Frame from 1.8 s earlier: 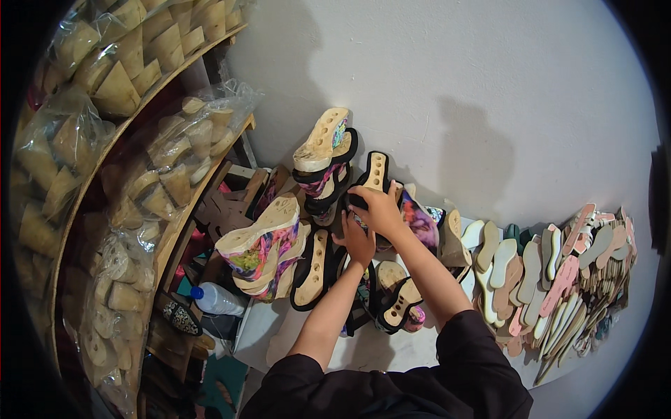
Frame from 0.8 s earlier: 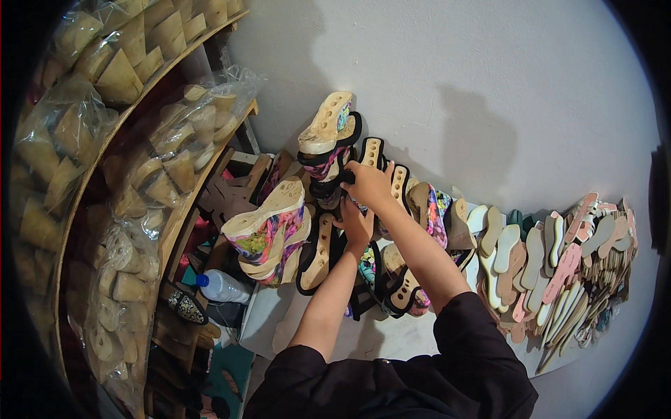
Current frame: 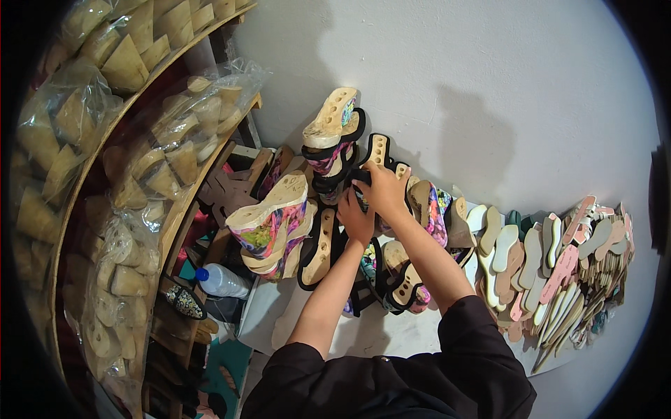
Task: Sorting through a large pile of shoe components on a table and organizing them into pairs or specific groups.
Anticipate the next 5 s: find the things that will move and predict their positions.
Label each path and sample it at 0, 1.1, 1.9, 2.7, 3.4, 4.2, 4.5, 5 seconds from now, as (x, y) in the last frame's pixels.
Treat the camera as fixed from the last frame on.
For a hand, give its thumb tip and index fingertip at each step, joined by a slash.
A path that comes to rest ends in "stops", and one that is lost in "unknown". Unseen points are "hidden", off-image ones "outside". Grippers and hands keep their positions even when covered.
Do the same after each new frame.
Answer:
black-trimmed floral wedge sole: (373, 166) (369, 164) (369, 165) (369, 166) (364, 183) (365, 174) stops
black-trimmed turquoise floral wedge sole: (405, 287) (405, 287) (410, 280) (406, 152) (381, 145) (371, 148) stops
pink floral wooden wedge sole: (399, 262) (399, 262) (399, 262) (399, 262) (399, 262) (399, 262) (399, 262) (407, 280)
left hand: (374, 203)/(350, 187) (379, 194)/(344, 170) (369, 193)/(349, 167) (369, 195)/(351, 171) (364, 187)/(360, 176) (364, 203)/(359, 188) (371, 281)/(361, 258) (380, 315)/(387, 305)
right hand: (358, 184)/(366, 173) (364, 183)/(373, 161) (382, 315)/(397, 285) (416, 164)/(419, 142) (380, 148)/(381, 130) (361, 166)/(373, 134) (419, 225)/(435, 198) (410, 301)/(426, 282)

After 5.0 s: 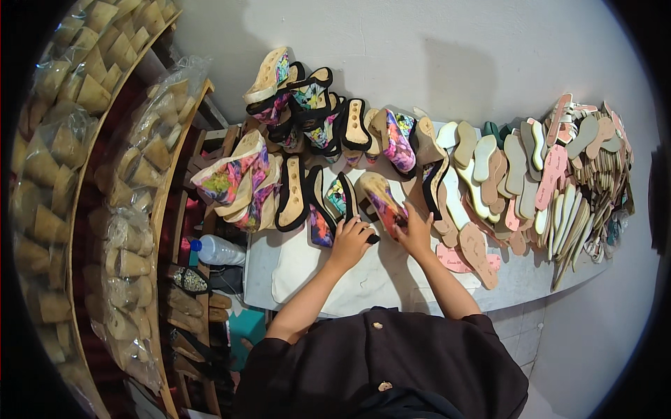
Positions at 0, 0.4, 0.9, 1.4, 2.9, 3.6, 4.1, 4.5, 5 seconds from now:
pink floral wooden wedge sole: (385, 204) (396, 210) (374, 206) (422, 202) (353, 127) stops
black-trimmed teal floral wedge sole: (342, 201) (346, 209) (342, 195) (346, 197) (369, 208) (383, 217) (384, 95) (352, 100) (345, 99)
left hand: (369, 247)/(373, 234) (366, 253)/(363, 235) (390, 220)/(383, 206) (371, 244)/(384, 220) (365, 247)/(366, 237) (322, 217)/(337, 200) (319, 176)/(326, 167) (310, 185)/(313, 176) (315, 186)/(318, 180)
right hand: (396, 227)/(406, 204) (422, 235)/(414, 221) (395, 258)/(408, 224) (417, 241)/(434, 224) (389, 200)/(399, 170) (426, 246)/(427, 196) (394, 104)/(415, 94) (346, 101)/(366, 90) (336, 104)/(361, 85)

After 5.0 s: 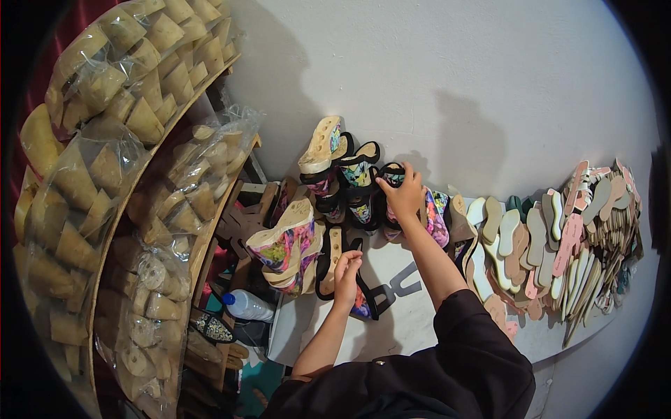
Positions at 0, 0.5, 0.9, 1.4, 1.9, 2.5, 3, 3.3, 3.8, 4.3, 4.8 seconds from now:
purple-pink floral wedge sole: (435, 220) (435, 220) (432, 215) (432, 210) (440, 208) (438, 207) (438, 210) (431, 212) (436, 213) (434, 211) (424, 208)
left hand: (359, 260)/(362, 254) (369, 263)/(372, 256) (405, 268)/(402, 259) (417, 252)/(408, 237) (417, 241)/(393, 241) (416, 240)/(395, 241) (404, 233)/(375, 229) (404, 233)/(378, 230) (405, 232)/(376, 230) (419, 248)/(394, 241) (416, 239)/(385, 228)
right hand: (382, 181)/(407, 164) (406, 204)/(430, 187) (430, 247)/(447, 224) (440, 230)/(443, 209) (444, 230)/(450, 208) (442, 229)/(449, 208) (418, 237)/(418, 220) (412, 237)/(412, 224) (423, 242)/(423, 233) (430, 233)/(443, 215) (432, 227)/(428, 206)

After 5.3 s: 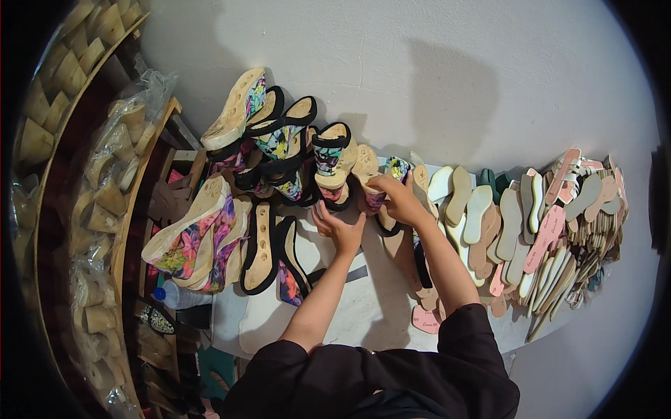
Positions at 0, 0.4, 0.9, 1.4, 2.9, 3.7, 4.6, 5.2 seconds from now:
purple-pink floral wedge sole: (368, 179) (370, 181) (366, 174) (366, 174) (372, 197) (376, 193) hidden hidden
black-trimmed blue floral wedge sole: (397, 171) (397, 171) (391, 176) (390, 154) (373, 172) stops
black-trimmed multicolor wedge sole: (421, 262) (421, 262) (421, 262) (421, 262) (405, 240) (446, 180) (388, 149) (375, 148)
right hand: (383, 205)/(372, 187) (382, 208)/(383, 179) (394, 198)/(408, 195) (397, 166)/(408, 166) (390, 258)/(398, 233) (436, 237)/(440, 215) (388, 193)/(407, 143) (383, 172)/(388, 127)

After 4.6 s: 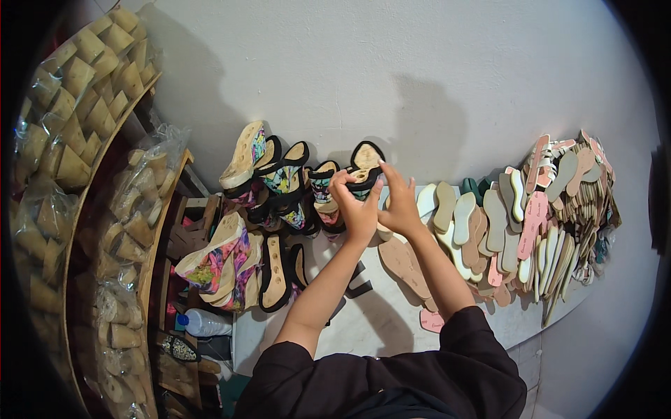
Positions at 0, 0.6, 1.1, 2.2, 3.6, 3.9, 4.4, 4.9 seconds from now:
black-trimmed multicolor wedge sole: (364, 171) (354, 173) (362, 175) (354, 181) stops
plain beige wedge sole: (385, 226) (385, 226) (385, 226) (385, 226) (321, 142) (318, 149) stops
left hand: (380, 184)/(351, 179) (375, 176)/(360, 167) (330, 207)/(307, 192) (282, 286)/(274, 277) (277, 198)/(237, 187) (280, 185)/(241, 171) (284, 185)/(246, 168) (285, 184)/(251, 166)
right hand: (373, 209)/(382, 166) (368, 194)/(366, 157) (363, 193)/(373, 158) (394, 281)/(401, 250) (324, 143)/(338, 121) (318, 149)/(330, 128) stops

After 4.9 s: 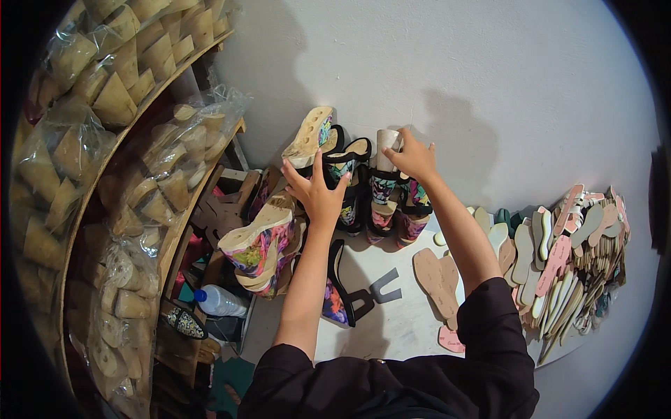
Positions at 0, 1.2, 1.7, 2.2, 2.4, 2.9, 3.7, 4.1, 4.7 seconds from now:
black-trimmed purple-orange wedge sole: (335, 292) (337, 293) (349, 296) (327, 288) (316, 277) (311, 270) (311, 264) stops
left hand: (347, 177)/(318, 151) (312, 317)/(303, 302) (313, 303)/(310, 293) (309, 310)/(301, 300) (311, 314)/(303, 300) (316, 315)/(311, 301) (311, 312)/(314, 301) (311, 313)/(314, 302) (310, 326)/(310, 316)
right hand: (385, 152)/(400, 134) (344, 328)/(366, 301) (358, 324)/(369, 308) (339, 315)/(345, 299) (321, 307)/(324, 290) (310, 306)/(310, 292) (308, 296)/(308, 281) (303, 300)/(307, 277) (325, 314)/(339, 294)

